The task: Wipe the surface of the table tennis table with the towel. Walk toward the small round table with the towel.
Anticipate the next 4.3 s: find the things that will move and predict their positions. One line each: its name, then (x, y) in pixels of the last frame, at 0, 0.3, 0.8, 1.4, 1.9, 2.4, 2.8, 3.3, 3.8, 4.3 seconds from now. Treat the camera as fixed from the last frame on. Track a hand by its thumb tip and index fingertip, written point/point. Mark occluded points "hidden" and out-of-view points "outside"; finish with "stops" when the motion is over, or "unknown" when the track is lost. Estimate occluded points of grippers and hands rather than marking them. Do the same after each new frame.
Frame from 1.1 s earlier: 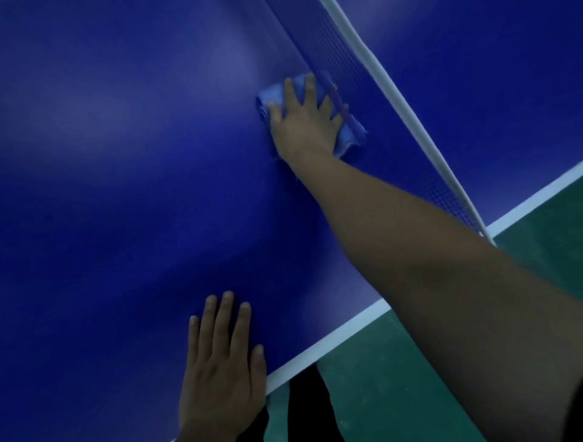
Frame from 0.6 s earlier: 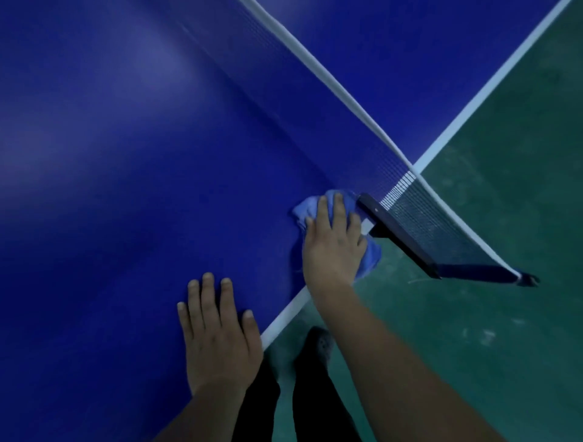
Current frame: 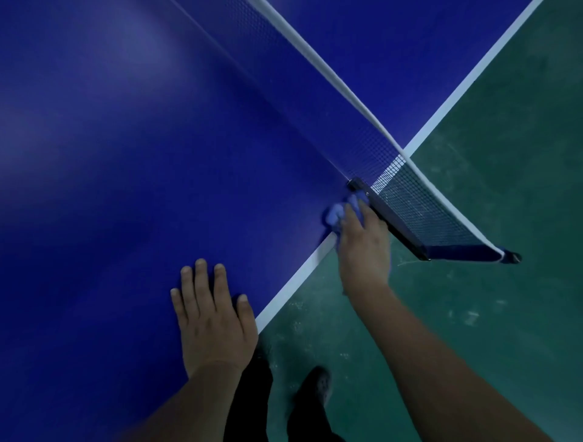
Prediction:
blue towel: (351, 223) (326, 205) (256, 232) (206, 165) (261, 259) (373, 273) (557, 379) outside outside outside
left hand: (237, 295)/(210, 268) (237, 296)/(211, 270) (233, 291)/(212, 269) (216, 306)/(203, 277) (156, 365)/(147, 333) (281, 341)/(277, 314) (468, 335)/(468, 312) outside outside outside
right hand: (348, 237)/(349, 209) (324, 205)/(325, 183) (247, 246)/(223, 236) (191, 181)/(181, 171) (253, 275)/(236, 262) (373, 255)/(369, 241) (560, 359)/(540, 336) outside outside outside

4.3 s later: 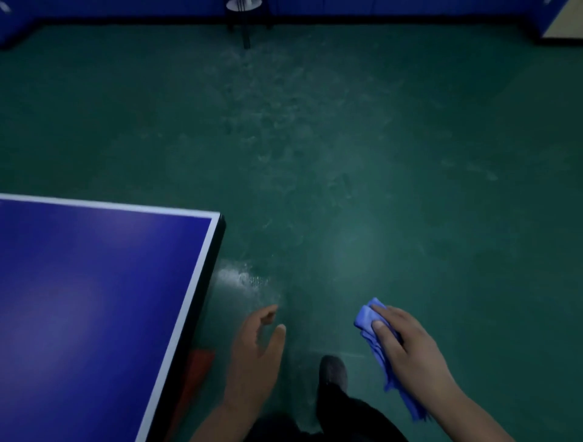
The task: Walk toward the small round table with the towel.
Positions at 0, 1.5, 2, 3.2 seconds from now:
blue towel: (381, 346) outside outside outside
left hand: (281, 327)/(280, 309) outside outside outside
right hand: (375, 326)/(368, 309) outside outside outside

